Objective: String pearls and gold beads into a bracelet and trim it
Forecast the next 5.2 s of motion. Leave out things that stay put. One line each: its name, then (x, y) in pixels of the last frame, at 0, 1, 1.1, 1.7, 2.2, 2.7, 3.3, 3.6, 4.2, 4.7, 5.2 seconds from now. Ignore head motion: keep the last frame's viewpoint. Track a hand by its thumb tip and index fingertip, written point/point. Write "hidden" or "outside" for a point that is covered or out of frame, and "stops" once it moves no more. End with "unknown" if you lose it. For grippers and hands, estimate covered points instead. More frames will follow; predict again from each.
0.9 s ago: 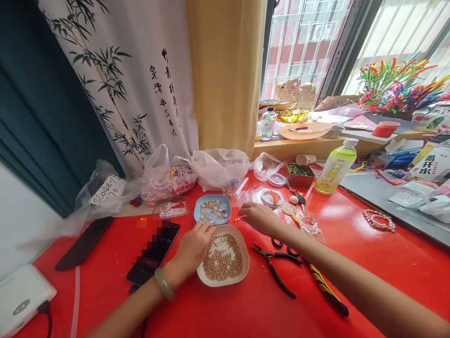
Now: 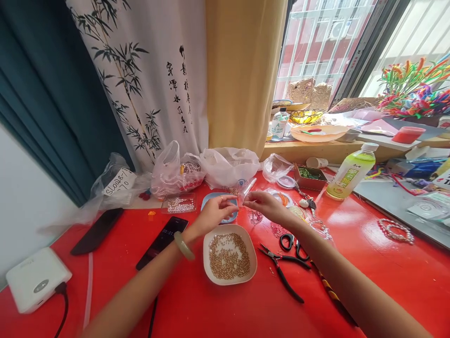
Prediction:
pearl and gold bead strand: (240, 203) (234, 210) (235, 210) (239, 225) (246, 223) (244, 227) stops
left hand: (238, 207)/(238, 198) (211, 191)/(213, 190) (211, 192)/(213, 191) (206, 189)/(214, 196) (243, 224)/(248, 221) (242, 227)/(246, 225) (242, 227)/(243, 229) (244, 225)/(244, 225) stops
right hand: (244, 204)/(247, 209) (253, 215)/(247, 218) (253, 215)/(248, 218) (251, 226)/(249, 222) (246, 224)/(252, 222) (246, 228)/(249, 227) (248, 228)/(244, 230) stops

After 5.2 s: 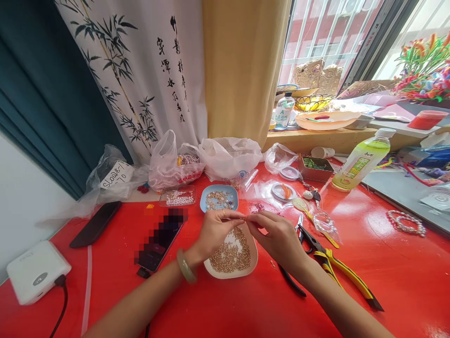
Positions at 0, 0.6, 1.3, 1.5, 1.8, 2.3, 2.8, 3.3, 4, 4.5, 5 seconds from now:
pearl and gold bead strand: (245, 221) (243, 221) (243, 221) (244, 220) (242, 218) (240, 224) (234, 214) (240, 205) (252, 185) (265, 194) (259, 199)
left hand: (245, 220)/(246, 217) (245, 221)/(244, 220) (244, 220)/(245, 220) (244, 220)/(247, 221) (242, 220)/(241, 213) (220, 188)/(229, 195) (201, 93)/(219, 109) (210, 96)/(221, 97) (236, 94)/(254, 99) (254, 161)/(249, 171) (255, 183)/(256, 185)
right hand: (251, 221)/(244, 223) (250, 221)/(244, 224) (248, 222)/(245, 221) (245, 223)/(243, 220) (246, 222)/(242, 216) (246, 225)/(243, 226) (241, 228)/(240, 226) (245, 231)/(241, 229) (258, 185)/(250, 175) (271, 177)/(266, 177) (263, 193)/(257, 192)

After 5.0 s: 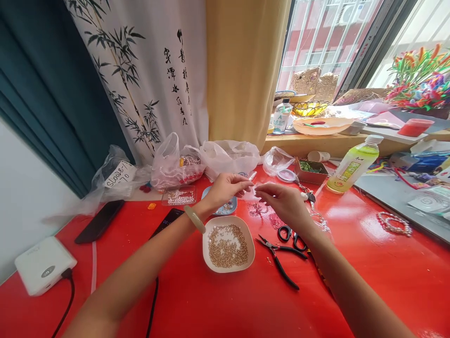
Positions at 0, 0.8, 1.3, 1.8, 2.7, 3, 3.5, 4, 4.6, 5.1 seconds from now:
pearl and gold bead strand: (256, 198) (257, 218) (268, 228) (269, 229) (258, 216) (236, 222) (229, 227) stops
cream dish of gold beads: (229, 244) (229, 244) (227, 239) (225, 234) (222, 226) stops
blue dish of mixed beads: (220, 202) (220, 202) (220, 202) (218, 198) (215, 192) stops
left hand: (253, 183)/(253, 185) (234, 209)/(234, 212) (231, 265)/(233, 267) unknown
right hand: (260, 193)/(255, 192) (250, 212)/(246, 214) (254, 207)/(251, 209) (251, 209)/(248, 212) (258, 199)/(257, 196) (240, 214)/(240, 217) (232, 230)/(232, 235) stops

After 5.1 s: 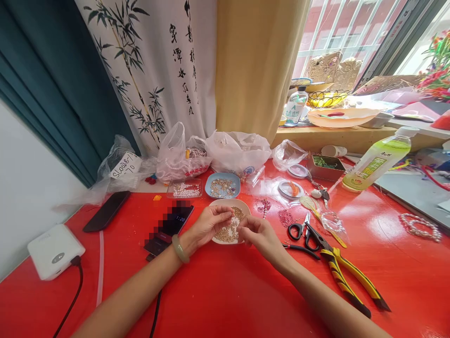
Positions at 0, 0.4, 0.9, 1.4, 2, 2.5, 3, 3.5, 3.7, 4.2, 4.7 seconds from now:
pearl and gold bead strand: (236, 226) (236, 227) (235, 225) (241, 218) (244, 219) (247, 219) (247, 224) (253, 218) (268, 231) (255, 219) (254, 220)
left hand: (233, 215)/(232, 213) (233, 215)/(232, 212) (236, 217)/(236, 214) (218, 217)/(223, 217) (214, 218)/(218, 220) (222, 223)/(222, 225) (222, 215)/(224, 215) (221, 206)/(226, 207) (230, 207)/(234, 209) (239, 208)/(242, 213) (240, 211)/(243, 214)
right hand: (240, 231)/(240, 235) (241, 231)/(240, 236) (238, 225)/(239, 231) (243, 215)/(243, 223) (242, 212)/(242, 219) (245, 211)/(245, 216) (244, 216)/(245, 221) (251, 210)/(250, 216) (256, 206)/(254, 211) (253, 208)/(253, 213) (251, 209)/(252, 214)

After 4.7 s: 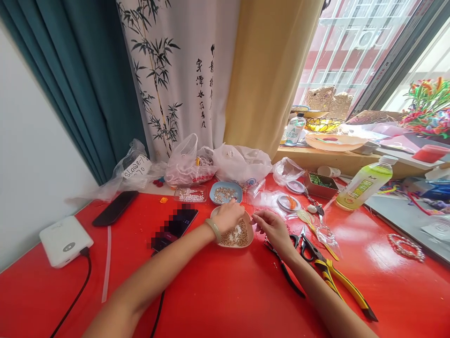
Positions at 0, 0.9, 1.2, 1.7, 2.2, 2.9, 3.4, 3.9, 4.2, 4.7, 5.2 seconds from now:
pearl and gold bead strand: (255, 225) (238, 231) stops
left hand: (242, 218)/(244, 221) (235, 218)/(236, 216) (235, 217)/(236, 215) (236, 218)/(237, 216) (236, 218)/(237, 216) (241, 220)/(238, 221) stops
right hand: (253, 215)/(253, 220) (240, 229)/(242, 239) (241, 230)/(243, 240) (240, 230)/(243, 240) (241, 231)/(244, 240) (241, 228)/(241, 234) (240, 227)/(239, 233) (244, 224)/(243, 231) stops

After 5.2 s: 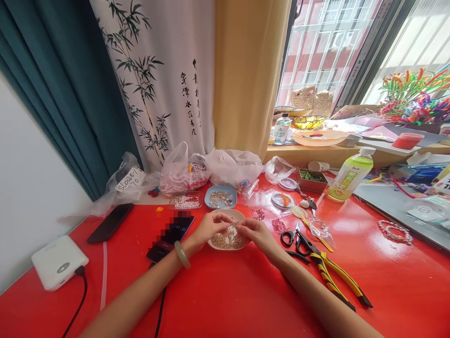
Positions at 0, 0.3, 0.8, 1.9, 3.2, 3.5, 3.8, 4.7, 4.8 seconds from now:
pearl and gold bead strand: (233, 230) (233, 229) (238, 227) (252, 232) (257, 229) (256, 231) (256, 227) (255, 196) (256, 193)
left hand: (231, 225)/(232, 224) (231, 224)/(231, 222) (226, 217)/(227, 217) (217, 220)/(222, 221) (222, 226)/(224, 229) (218, 218)/(221, 220) (221, 223)/(226, 225) (255, 212)/(255, 212) (256, 210)/(256, 210)
right hand: (236, 225)/(237, 232) (236, 226)/(237, 232) (241, 223)/(240, 227) (247, 214)/(247, 218) (258, 208)/(255, 213) (256, 209)/(254, 214) (256, 207)/(254, 212) (257, 180)/(254, 187) (259, 176)/(257, 180)

